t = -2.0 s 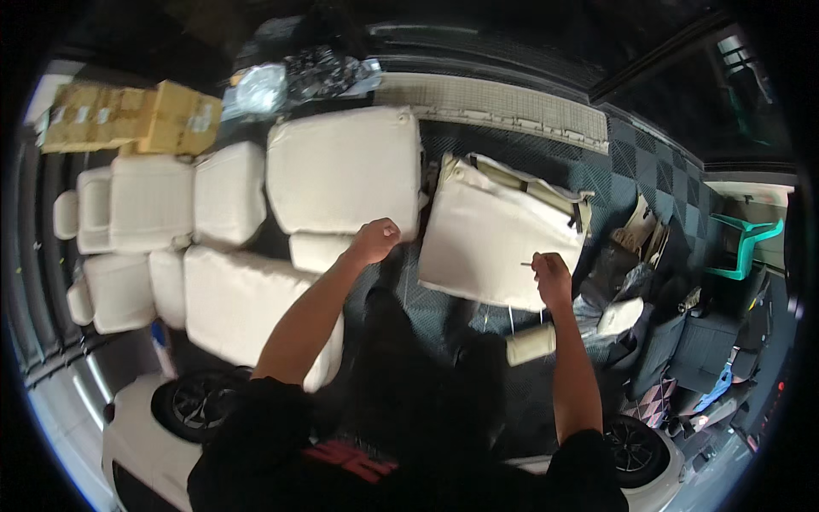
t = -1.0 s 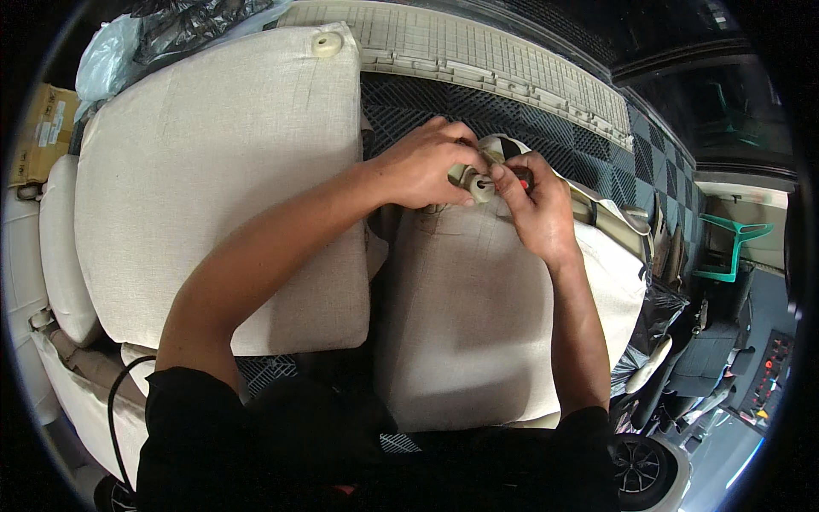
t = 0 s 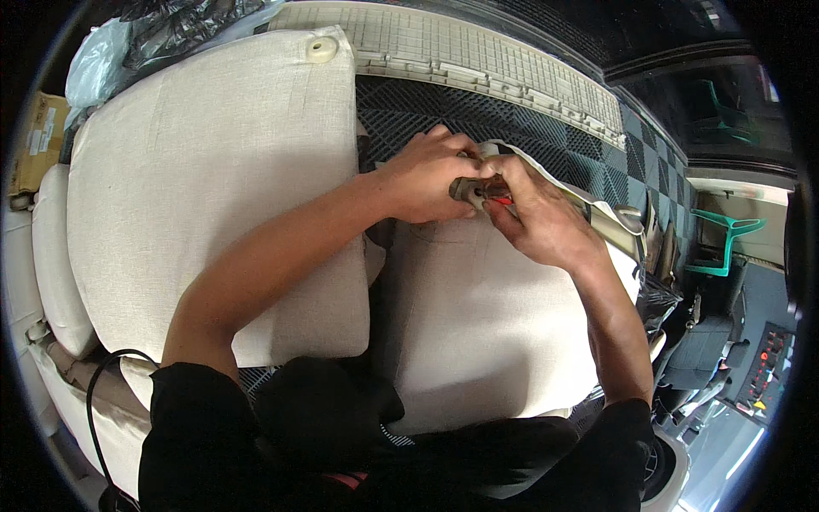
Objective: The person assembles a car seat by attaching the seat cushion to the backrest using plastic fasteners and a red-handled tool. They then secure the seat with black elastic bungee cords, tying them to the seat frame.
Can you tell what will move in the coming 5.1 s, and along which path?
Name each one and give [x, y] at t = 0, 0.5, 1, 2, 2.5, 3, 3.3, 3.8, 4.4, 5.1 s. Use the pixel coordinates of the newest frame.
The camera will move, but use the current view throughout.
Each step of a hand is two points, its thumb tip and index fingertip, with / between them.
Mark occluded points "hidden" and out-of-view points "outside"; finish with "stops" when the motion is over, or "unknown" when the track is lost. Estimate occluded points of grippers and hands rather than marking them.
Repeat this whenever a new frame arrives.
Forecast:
red-handled screwdriver: [499, 195] [493, 181] [494, 179] [495, 175] [495, 166] [496, 166] [490, 171] [511, 164] [524, 138] [546, 141]
round beige plastic fastener: [470, 192] [473, 190] [466, 147] [472, 165] [471, 168] [471, 179] [473, 182] [483, 179] [488, 152] [488, 159]
left hand: [468, 207]/[480, 178] [466, 208]/[473, 182] [473, 154]/[488, 126] [491, 192]/[496, 157] [478, 196]/[485, 165] [453, 187]/[475, 155] [464, 202]/[480, 169] [478, 202]/[488, 167] [487, 179]/[493, 143] [486, 183]/[495, 149]
right hand: [492, 201]/[491, 170] [500, 198]/[496, 167] [490, 177]/[499, 141] [504, 175]/[505, 161] [503, 171]/[511, 158] [498, 168]/[502, 152] [497, 170]/[501, 153] [510, 170]/[523, 140] [530, 153]/[545, 117] [560, 156]/[574, 113]

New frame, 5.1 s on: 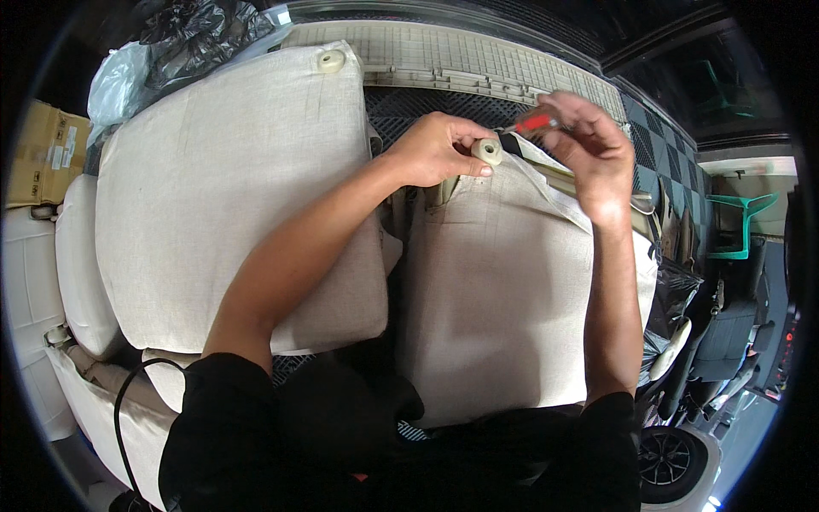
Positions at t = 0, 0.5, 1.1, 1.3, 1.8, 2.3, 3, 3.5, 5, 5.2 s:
red-handled screwdriver: [532, 123] [539, 196] [539, 265] hidden hidden hidden [531, 189] hidden [516, 146] [516, 142]
round beige plastic fastener: [488, 151] [466, 104] [486, 159] [490, 167] [476, 151] [471, 150] [485, 177] [489, 157] [486, 159] [487, 147]
left hand: [487, 172]/[494, 142] [481, 123]/[471, 95] [483, 180]/[492, 152] [488, 195]/[497, 169] [474, 166]/[489, 142] [476, 175]/[476, 141] [476, 194]/[480, 163] [485, 171]/[484, 157] [490, 176]/[479, 157] [493, 159]/[482, 144]
right hand: [547, 134]/[553, 93] [515, 185]/[522, 166] [524, 271]/[523, 264] [543, 177]/[545, 170] [497, 210]/[500, 201] [502, 223]/[495, 189] [544, 168]/[545, 146] [526, 108]/[533, 105] [497, 143]/[524, 121] [499, 123]/[518, 114]

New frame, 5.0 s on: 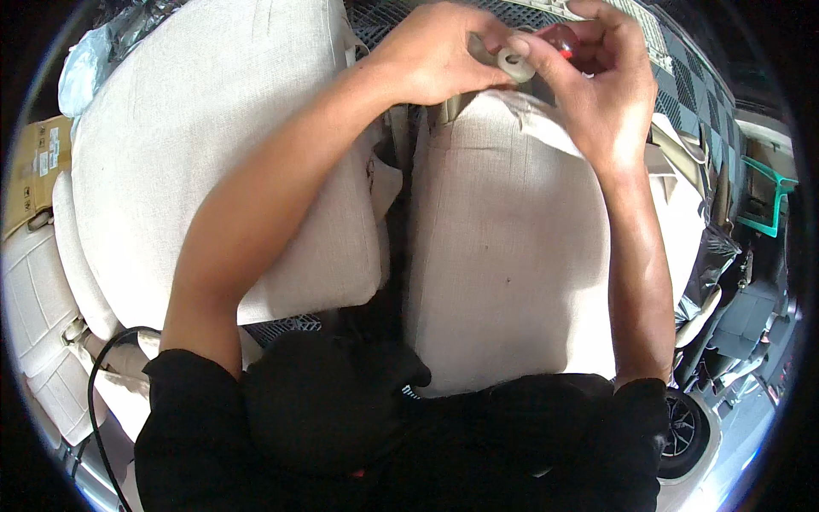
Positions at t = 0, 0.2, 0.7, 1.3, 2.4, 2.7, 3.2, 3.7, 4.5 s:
red-handled screwdriver: [557, 44] [556, 40] [555, 34] [588, 49] [582, 56] [554, 67] [532, 68] [527, 72] [526, 86]
round beige plastic fastener: [513, 63] [513, 47] [528, 56] hidden hidden hidden [513, 85] [508, 88] [515, 90]
left hand: [519, 85]/[502, 60] [522, 61]/[506, 43] [528, 74]/[516, 47] [547, 84]/[533, 59] [528, 91]/[527, 66] [514, 96]/[525, 70] [502, 97]/[509, 69] [487, 97]/[506, 67] [478, 108]/[510, 70]
right hand: [528, 38]/[565, 12] [529, 7]/outside [552, 42]/[570, 15] [597, 49]/[605, 38] [586, 68]/[602, 46] [572, 88]/[580, 42] [538, 85]/[541, 52] [527, 94]/[522, 41] [539, 96]/[551, 80]

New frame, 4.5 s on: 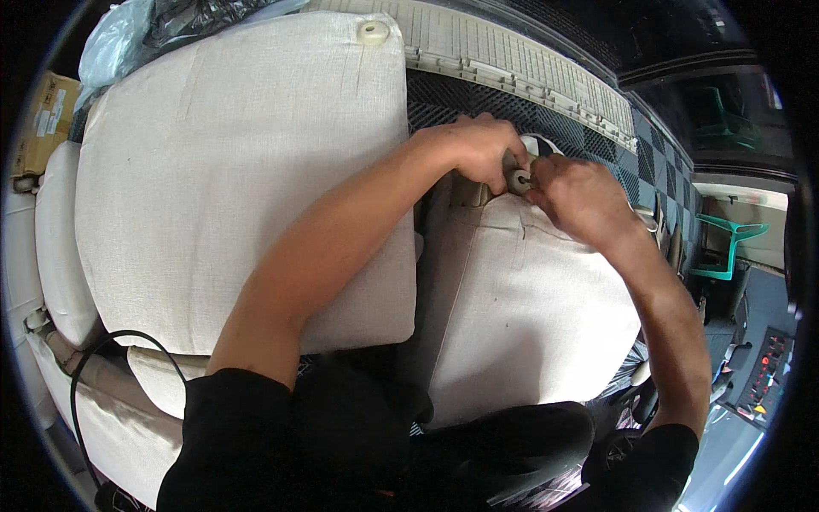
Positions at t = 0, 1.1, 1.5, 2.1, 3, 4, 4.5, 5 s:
red-handled screwdriver: [531, 183] hidden hidden hidden [522, 181] [552, 271] [543, 273] [604, 279]
left hand: [490, 194]/[516, 165] [517, 205]/[513, 171] [505, 198]/[511, 163] [507, 201]/[511, 166] [493, 184]/[516, 159] [490, 177]/[512, 155] [495, 189]/[510, 150] [512, 190]/[536, 169]
right hand: [540, 192]/[549, 179] [522, 173]/[538, 185] [539, 189]/[532, 169] [520, 182]/[535, 182] [534, 174]/[548, 168] [534, 279]/[551, 260] [530, 277]/[544, 261] [595, 278]/[607, 260]

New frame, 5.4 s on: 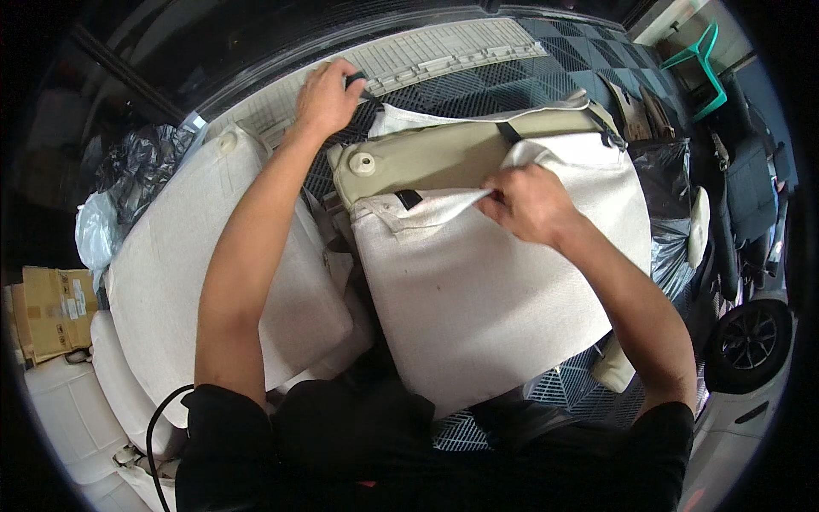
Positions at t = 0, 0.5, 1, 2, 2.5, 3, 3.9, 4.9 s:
red-handled screwdriver: [531, 197] [528, 209] [544, 216] [575, 231] [585, 232] [620, 359] [584, 361] hidden
left hand: [365, 89]/[357, 79] [504, 167]/[504, 151] [482, 109]/[482, 104] [521, 117]/[518, 116] [515, 95]/[480, 71] [419, 223]/[414, 188] [396, 187]/[385, 174] [368, 359]/[390, 367]
right hand: [484, 205]/[492, 196] [531, 200]/[533, 193] [585, 220]/[588, 207] [579, 225]/[576, 198] [580, 209]/[581, 182] [630, 330]/[620, 326] [609, 317]/[578, 325] [612, 138]/[594, 155]

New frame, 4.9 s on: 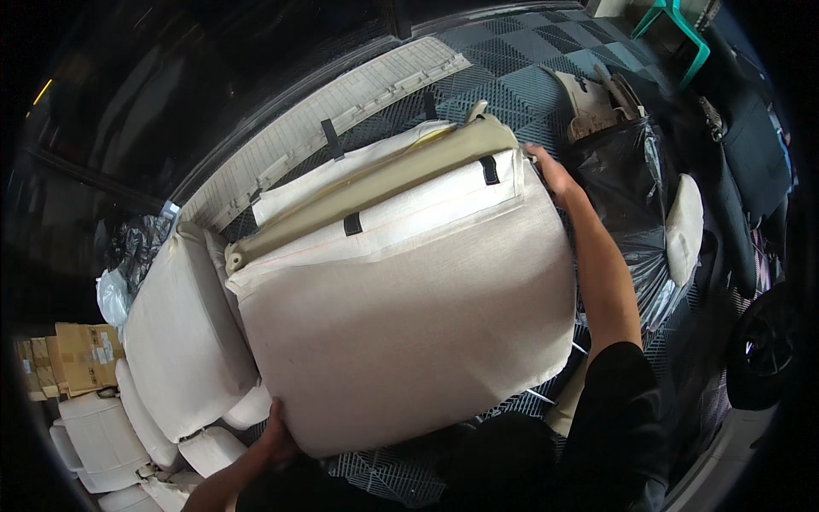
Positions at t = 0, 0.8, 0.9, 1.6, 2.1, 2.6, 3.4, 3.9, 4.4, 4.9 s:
red-handled screwdriver: hidden hidden hidden hidden hidden [533, 184] [535, 180] [545, 166] [555, 152] [563, 140]
seat backrest with loose white cover and black straps: [403, 294] [390, 294] [397, 297] [401, 286] [400, 276] [404, 276] [393, 290] [399, 304] [399, 303] [416, 282]
left hand: [276, 395]/[312, 402] [275, 394]/[303, 401] [280, 400]/[305, 408] [267, 395]/[299, 399] [257, 398]/[285, 404] [277, 388]/[297, 394] [284, 402]/[304, 405] [296, 414]/[312, 412] [294, 416]/[310, 415] [311, 396]/[330, 401]
right hand: [526, 142]/[520, 166] [521, 150]/[517, 170] [524, 148]/[525, 170] [525, 160]/[532, 133] [520, 136]/[512, 129] [522, 145]/[507, 159] [520, 132]/[517, 167] [461, 92]/[462, 106] [469, 96]/[466, 104] [548, 132]/[552, 140]

